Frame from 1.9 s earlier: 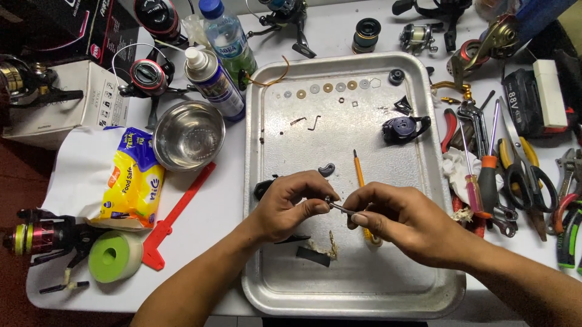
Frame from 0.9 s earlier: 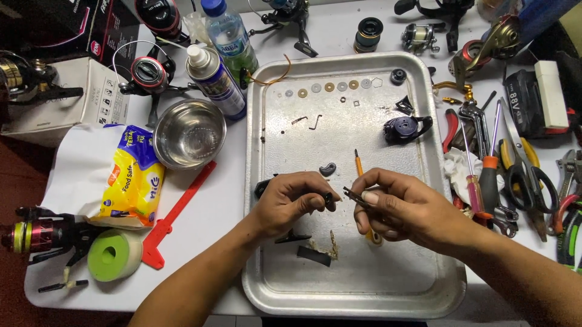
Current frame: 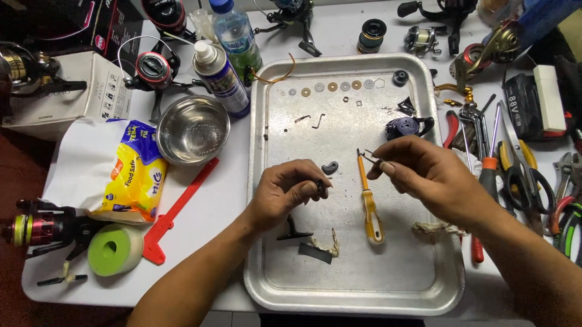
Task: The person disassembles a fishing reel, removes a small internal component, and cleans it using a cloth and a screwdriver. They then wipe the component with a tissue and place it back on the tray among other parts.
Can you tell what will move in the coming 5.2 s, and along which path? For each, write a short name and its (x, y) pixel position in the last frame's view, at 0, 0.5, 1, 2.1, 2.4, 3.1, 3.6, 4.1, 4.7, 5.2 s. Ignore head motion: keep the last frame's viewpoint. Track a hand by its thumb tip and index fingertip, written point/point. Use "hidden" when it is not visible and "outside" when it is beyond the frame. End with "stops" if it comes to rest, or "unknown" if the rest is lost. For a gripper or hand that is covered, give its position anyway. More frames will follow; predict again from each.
small black cylindrical reel part: (322, 189) hidden hidden (347, 215) (409, 283) (351, 196) (336, 198) (337, 195) (342, 202) (345, 217)
metal tweezers: (375, 160) (458, 111) (492, 179) (492, 235) (501, 240) hidden hidden (409, 186) (396, 206) (396, 206)
stained crumpled tissue: (436, 229) (436, 229) (436, 229) (436, 229) (436, 229) (436, 229) (436, 229) (436, 229) (421, 231) (376, 191)
left hand: (315, 187)/(327, 185) (329, 196)/(334, 192) (335, 201)/(339, 197) (351, 225)/(352, 214) (412, 296)/(405, 271) (346, 205)/(355, 190) (329, 203)/(342, 193) (330, 203)/(338, 189) (337, 211)/(344, 195) (343, 226)/(350, 211)
right hand: (385, 171)/(374, 159) (467, 111)/(469, 97) (486, 183)/(485, 165) (485, 246)/(476, 229) (487, 243)/(475, 226) (461, 198)/(448, 179) (396, 201)/(383, 191) (411, 196)/(401, 187) (429, 234)/(428, 227) (374, 193)/(370, 185)

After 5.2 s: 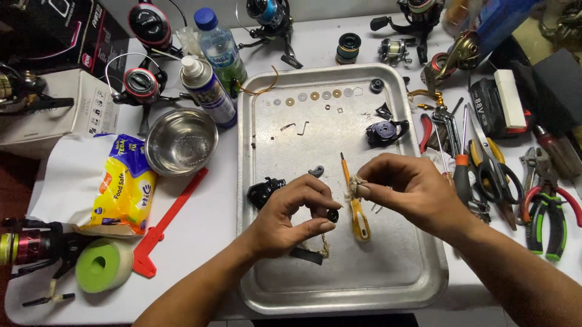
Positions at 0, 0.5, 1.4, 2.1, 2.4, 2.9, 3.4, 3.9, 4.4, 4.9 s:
small black cylindrical reel part: (333, 215) (330, 205) stops
stained crumpled tissue: (358, 188) (338, 187) (337, 192) (335, 199) (335, 202) (332, 207) (334, 200) (331, 199) (337, 202) (346, 191)
left hand: (332, 225)/(337, 210) (331, 213)/(336, 193) (328, 214)/(334, 198) (325, 214)/(332, 197) (327, 212)/(331, 195) (328, 220)/(331, 201) (330, 215)/(333, 198) (327, 210)/(331, 193) (328, 214)/(324, 195) (327, 212)/(327, 202)
right hand: (358, 192)/(354, 184) (340, 187)/(338, 182) (342, 195)/(335, 192) (342, 201)/(333, 194) (341, 206)/(337, 202) (334, 207)/(336, 200) (335, 202)/(336, 201) (339, 212)/(330, 204) (337, 210)/(333, 196) (339, 210)/(332, 204)

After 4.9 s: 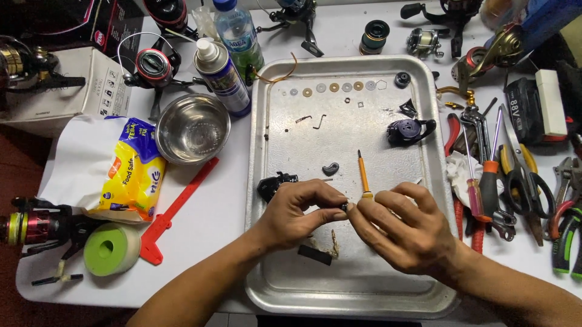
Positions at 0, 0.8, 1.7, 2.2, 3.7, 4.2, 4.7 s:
stained crumpled tissue: (366, 197) (375, 216) (353, 208) (359, 213) (366, 208) (359, 208) (353, 209)

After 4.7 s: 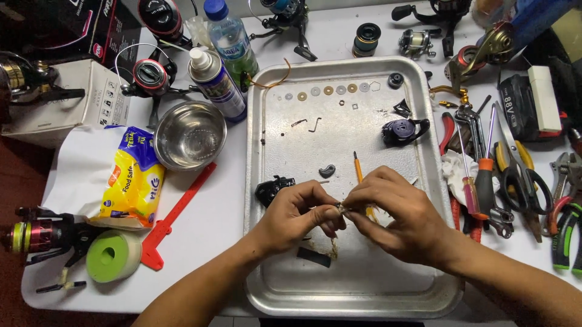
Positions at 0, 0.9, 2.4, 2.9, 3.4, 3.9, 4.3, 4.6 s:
stained crumpled tissue: (346, 209) (391, 189) (352, 210) (352, 210) (344, 208) (365, 229) (357, 193) (351, 191)
left hand: (337, 213)/(332, 214) (337, 215)/(336, 222) (324, 206)/(337, 215) (326, 206)/(341, 213) (339, 215)/(340, 209) (338, 213)/(338, 199) (332, 197)/(335, 186) (339, 204)/(339, 192)
right hand: (345, 218)/(346, 206) (358, 236)/(346, 220) (354, 212)/(353, 203) (354, 211)/(352, 204) (352, 217)/(349, 209) (344, 206)/(340, 204) (363, 182)/(357, 163) (361, 191)/(356, 160)

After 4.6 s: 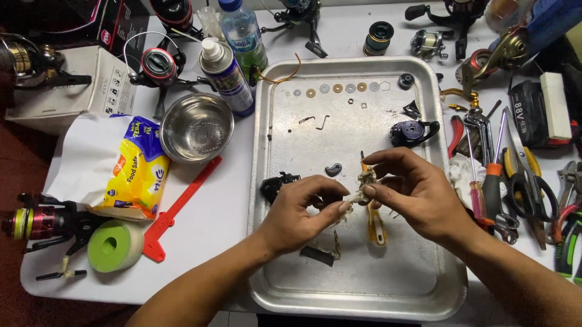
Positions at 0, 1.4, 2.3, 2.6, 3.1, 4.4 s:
stained crumpled tissue: (360, 191) (348, 203) (351, 206) (362, 197) (360, 213) (354, 213)
left hand: (348, 203)/(348, 191) (348, 208)/(347, 203) (343, 201)/(345, 197) (333, 194)/(335, 189) (350, 220)/(350, 213) (350, 210)/(354, 207)
right hand: (369, 191)/(366, 159) (351, 204)/(350, 200) (358, 205)/(350, 196) (368, 197)/(356, 189) (366, 210)/(353, 205) (361, 209)/(352, 211)

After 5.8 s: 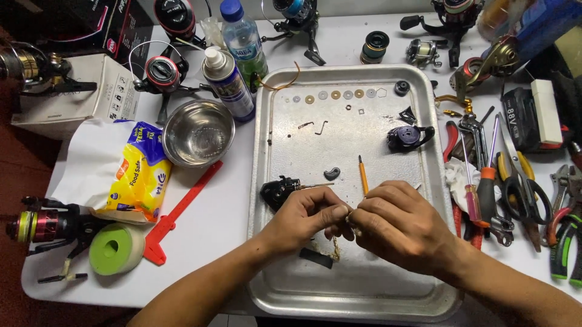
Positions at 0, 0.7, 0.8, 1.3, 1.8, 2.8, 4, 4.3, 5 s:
stained crumpled tissue: (353, 216) (369, 212) (364, 213) (359, 206) (362, 206) (363, 214) (357, 216) stops
left hand: (346, 210)/(343, 219) (346, 220)/(353, 203) (348, 218)/(354, 204) (342, 209)/(348, 195) (347, 209)/(349, 191) (346, 219)/(346, 206) (346, 219)/(349, 204) (347, 221)/(348, 211) (349, 224)/(347, 216)
right hand: (350, 230)/(354, 215) (358, 212)/(363, 201) (354, 210)/(362, 202) (363, 209)/(353, 198) (357, 206)/(353, 199) (358, 207)/(355, 203) (370, 224)/(358, 205) (359, 230)/(352, 215) (362, 231)/(356, 215)

